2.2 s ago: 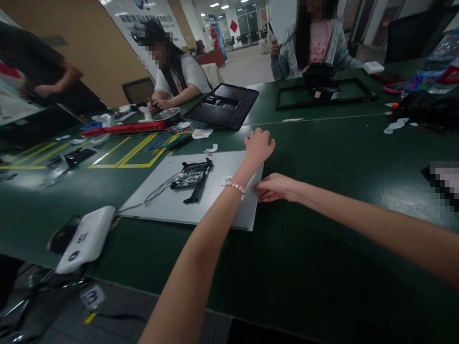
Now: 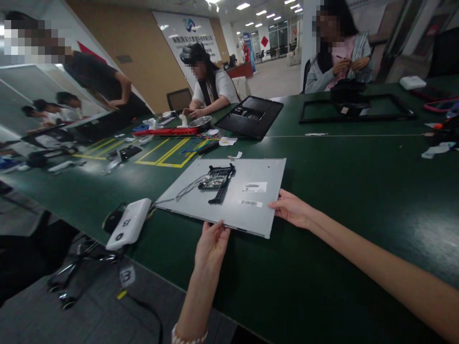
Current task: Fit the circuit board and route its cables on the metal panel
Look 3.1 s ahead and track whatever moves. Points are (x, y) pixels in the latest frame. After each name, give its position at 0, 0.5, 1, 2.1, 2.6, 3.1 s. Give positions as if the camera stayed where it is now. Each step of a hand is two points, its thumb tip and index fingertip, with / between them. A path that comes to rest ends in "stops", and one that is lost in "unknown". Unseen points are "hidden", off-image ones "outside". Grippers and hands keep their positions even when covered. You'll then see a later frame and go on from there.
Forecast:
grey metal display panel: (227, 192) (229, 194) (242, 197) (248, 199) (249, 200) (260, 211)
left hand: (222, 221)/(213, 212) (220, 220)/(212, 215) (234, 219)/(228, 214) (196, 169)/(195, 170) (201, 170)/(198, 171) (209, 176)/(199, 183)
right hand: (269, 207)/(266, 190) (268, 207)/(264, 193) (284, 209)/(281, 198) (296, 211)/(294, 215) (299, 208)/(306, 224) (316, 217)/(330, 242)

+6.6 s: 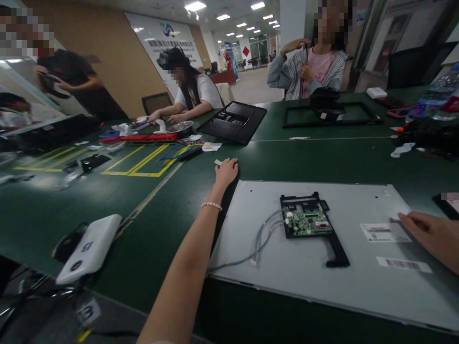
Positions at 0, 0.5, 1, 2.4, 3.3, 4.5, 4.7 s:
long white tape strip: (219, 162) (227, 164) (229, 164) (229, 162) (226, 162) (229, 165) (229, 168)
left hand: (236, 164)/(237, 161) (218, 163)/(218, 158) (224, 166)/(226, 163) (226, 166)/(223, 164) (226, 167)/(225, 165) (227, 169)/(227, 166) (228, 170)/(229, 170)

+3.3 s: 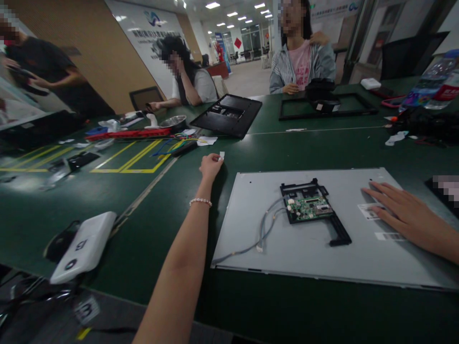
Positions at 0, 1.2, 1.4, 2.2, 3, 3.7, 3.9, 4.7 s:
circuit board in black bracket: (307, 204) (307, 204) (307, 204) (307, 204) (307, 206) (320, 211) stops
long white tape strip: (222, 156) (225, 159) (225, 162) (240, 186) stops
left hand: (222, 160)/(220, 158) (223, 163)/(222, 159) (224, 164)/(225, 164) (237, 183)/(240, 182) (246, 180)/(245, 179) (251, 175)/(248, 174) (252, 175)/(248, 175) (305, 222)/(297, 194)
right hand: (375, 212)/(365, 191) (376, 213)/(366, 191) (377, 213)/(366, 191) (377, 213)/(367, 192) (326, 216)/(312, 174) (337, 225)/(332, 183) stops

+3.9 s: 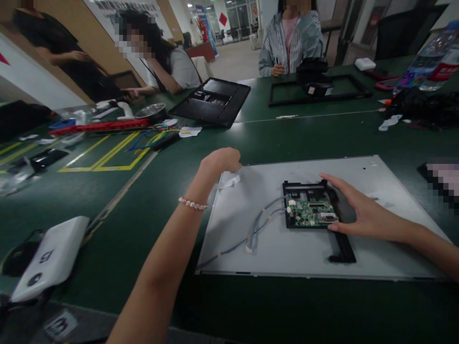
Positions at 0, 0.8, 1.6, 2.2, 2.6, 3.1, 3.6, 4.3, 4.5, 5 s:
circuit board in black bracket: (311, 207) (310, 206) (312, 207) (310, 210) (307, 213) (305, 216) (309, 210) stops
small white tape piece: hidden hidden hidden hidden hidden (230, 184) (275, 167) (294, 181) stops
left hand: (238, 169)/(235, 169) (295, 220)/(286, 189) (300, 234)/(292, 183) (300, 235)/(294, 188) (301, 238)/(295, 191) (301, 239)/(292, 195) (301, 237)/(292, 183) stops
right hand: (331, 224)/(324, 178) (331, 221)/(323, 178) (330, 221)/(325, 177) (269, 187)/(255, 186) (235, 187)/(227, 188) (233, 183)/(233, 188) (282, 170)/(278, 171) (303, 180)/(299, 181) (298, 185)/(294, 186) (299, 184)/(293, 185)

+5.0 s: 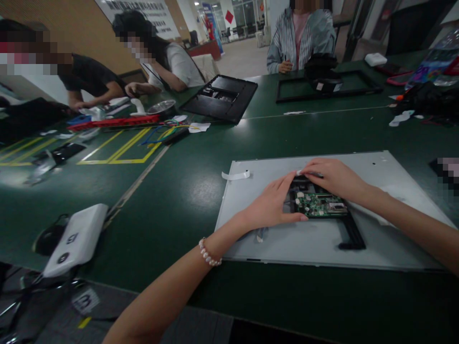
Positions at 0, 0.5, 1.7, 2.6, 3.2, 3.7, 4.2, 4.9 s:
long white tape strip: (236, 176) (236, 176) (247, 179) (273, 214) (276, 215) stops
right hand: (306, 176)/(300, 178) (305, 179)/(299, 179) (310, 175)/(301, 172) (290, 226)/(281, 228) (290, 221)/(284, 224) (291, 230)/(280, 227) (284, 267)/(276, 229) (287, 288)/(283, 236)

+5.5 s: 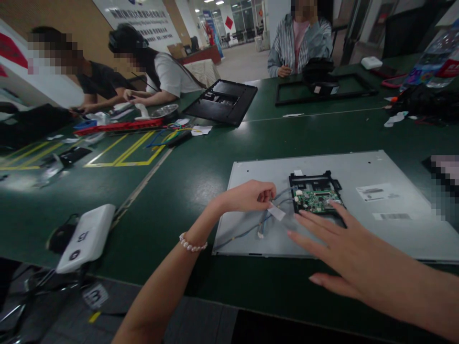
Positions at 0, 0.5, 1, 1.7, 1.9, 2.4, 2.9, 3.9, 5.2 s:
grey metal display panel: (314, 203) (314, 203) (316, 203) (315, 199) (310, 199) (298, 202) (266, 202) (206, 192) (209, 193)
circuit board in black bracket: (316, 196) (316, 196) (316, 196) (316, 196) (316, 196) (300, 193) (247, 187) (198, 185) (196, 173)
left hand: (270, 207)/(273, 204) (267, 179)/(267, 179) (240, 169)/(235, 160) (240, 161)/(235, 150) (277, 184)/(274, 162) (287, 191)/(290, 172) (289, 196)/(294, 179) (265, 182)/(263, 170) (215, 167)/(211, 165)
right hand: (304, 276)/(289, 239) (402, 179)/(405, 170) (410, 186)/(401, 173) (410, 185)/(400, 173) (404, 188)/(394, 177) unknown

